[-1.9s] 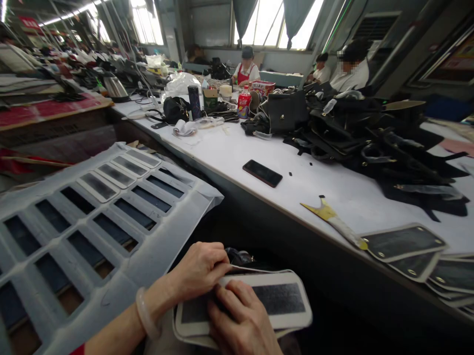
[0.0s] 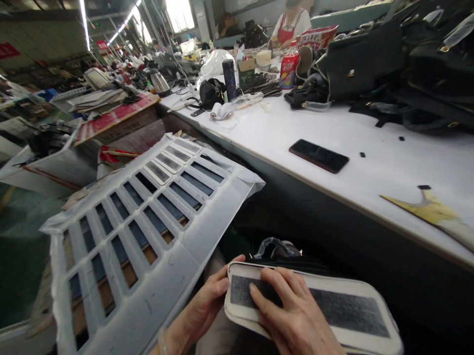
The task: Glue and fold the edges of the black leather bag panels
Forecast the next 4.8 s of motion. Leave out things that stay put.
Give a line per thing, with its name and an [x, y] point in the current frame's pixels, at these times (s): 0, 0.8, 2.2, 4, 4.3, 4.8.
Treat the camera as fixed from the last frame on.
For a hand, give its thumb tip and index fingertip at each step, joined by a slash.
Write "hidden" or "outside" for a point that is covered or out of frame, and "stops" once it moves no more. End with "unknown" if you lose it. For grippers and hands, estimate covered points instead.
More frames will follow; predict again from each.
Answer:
black leather bag with white-edged base panel: [307, 308] [311, 303] [303, 296] [295, 301] [295, 307] [301, 306]
left hand: [228, 280]/[242, 260] [234, 280]/[244, 254] [350, 321]/[377, 323] outside/[396, 338] [364, 320]/[409, 342] [382, 293]/[393, 310]
right hand: [267, 304]/[249, 289] [266, 295]/[254, 286] [377, 281]/[363, 292] [411, 317]/[349, 291] [416, 341]/[377, 298] [399, 330]/[386, 305]

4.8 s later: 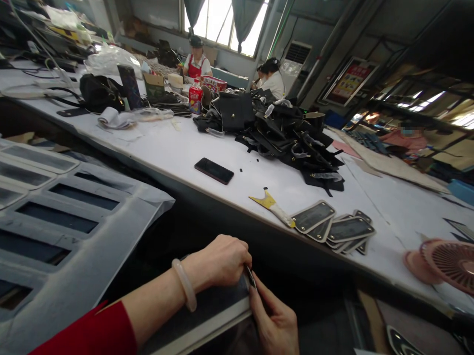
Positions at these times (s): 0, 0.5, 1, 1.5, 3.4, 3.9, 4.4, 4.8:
black leather bag with white-edged base panel: [194, 316] [192, 312] [189, 315] [178, 320] [201, 297] [192, 307] [185, 315] [187, 321]
left hand: [242, 266]/[249, 274] [238, 265]/[251, 272] [237, 267]/[249, 273] [194, 278]/[210, 269] [202, 280]/[224, 266] unknown
right hand: [250, 287]/[249, 273] [248, 288]/[245, 275] [243, 294]/[238, 292] [241, 280]/[251, 278] unknown

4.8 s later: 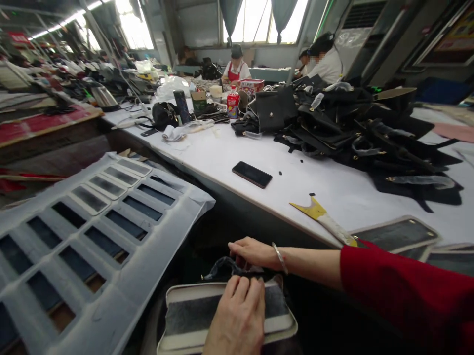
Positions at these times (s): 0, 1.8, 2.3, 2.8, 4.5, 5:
black leather bag with white-edged base panel: [224, 316] [212, 321] [219, 316] [221, 318] [221, 323] [225, 311]
right hand: [226, 244]/[230, 260] [185, 278]/[202, 298] [167, 293]/[176, 309] [176, 294]/[175, 284] unknown

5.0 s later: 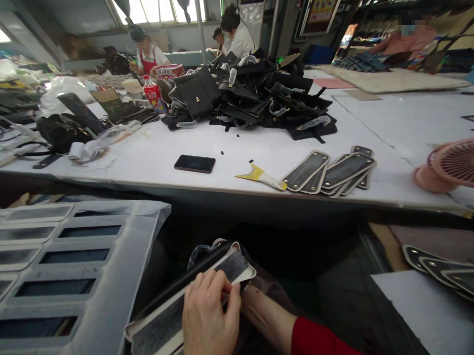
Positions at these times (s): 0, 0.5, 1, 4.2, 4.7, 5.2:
black leather bag with white-edged base panel: [193, 301] [194, 305] [191, 314] [205, 291] [204, 286] [213, 274]
left hand: [230, 282]/[230, 299] [232, 281]/[232, 297] [227, 291]/[230, 302] [265, 229]/[266, 266] [265, 258]/[257, 278] [239, 285]/[257, 273]

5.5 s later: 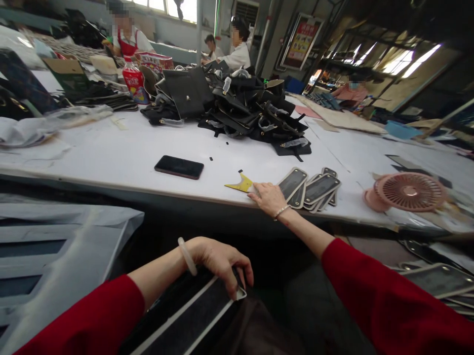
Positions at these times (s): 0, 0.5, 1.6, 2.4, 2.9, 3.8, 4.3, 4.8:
black leather bag with white-edged base panel: [193, 318] [194, 317] [200, 308] [196, 308] [174, 339] [183, 327] [194, 316] [188, 329]
yellow scraper with taped handle: [250, 187] [290, 273] [255, 316] [237, 309] [221, 318] [253, 285] [218, 250] [247, 239]
left hand: [234, 316]/[249, 291] [242, 313]/[254, 286] [239, 295]/[255, 266] [231, 288]/[257, 253] [245, 291]/[239, 257] [225, 263]/[232, 263] [226, 265]/[235, 267] [225, 264]/[229, 274]
right hand: [250, 193]/[252, 188] [288, 274]/[285, 282] [253, 306]/[253, 321] [230, 294]/[236, 321] [221, 293]/[214, 345] [245, 280]/[234, 264] [209, 252]/[207, 253] [239, 240]/[242, 248]

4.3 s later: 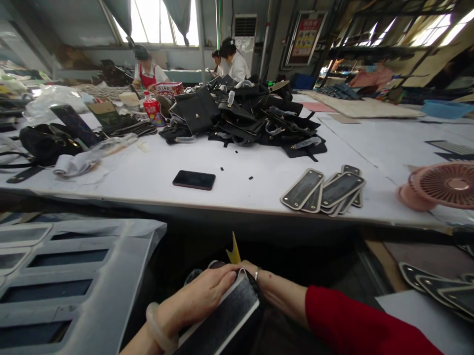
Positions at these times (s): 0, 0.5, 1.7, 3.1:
black leather bag with white-edged base panel: [213, 320] [208, 333] [217, 321] outside
yellow scraper with taped handle: [235, 258] [262, 247] [256, 257] [263, 290]
left hand: [240, 273]/[250, 275] [240, 272]/[246, 282] [237, 271]/[242, 279] [235, 268]/[240, 288]
right hand: [226, 260]/[225, 261] [254, 248]/[259, 256] [230, 250]/[246, 251] [238, 269]/[255, 283]

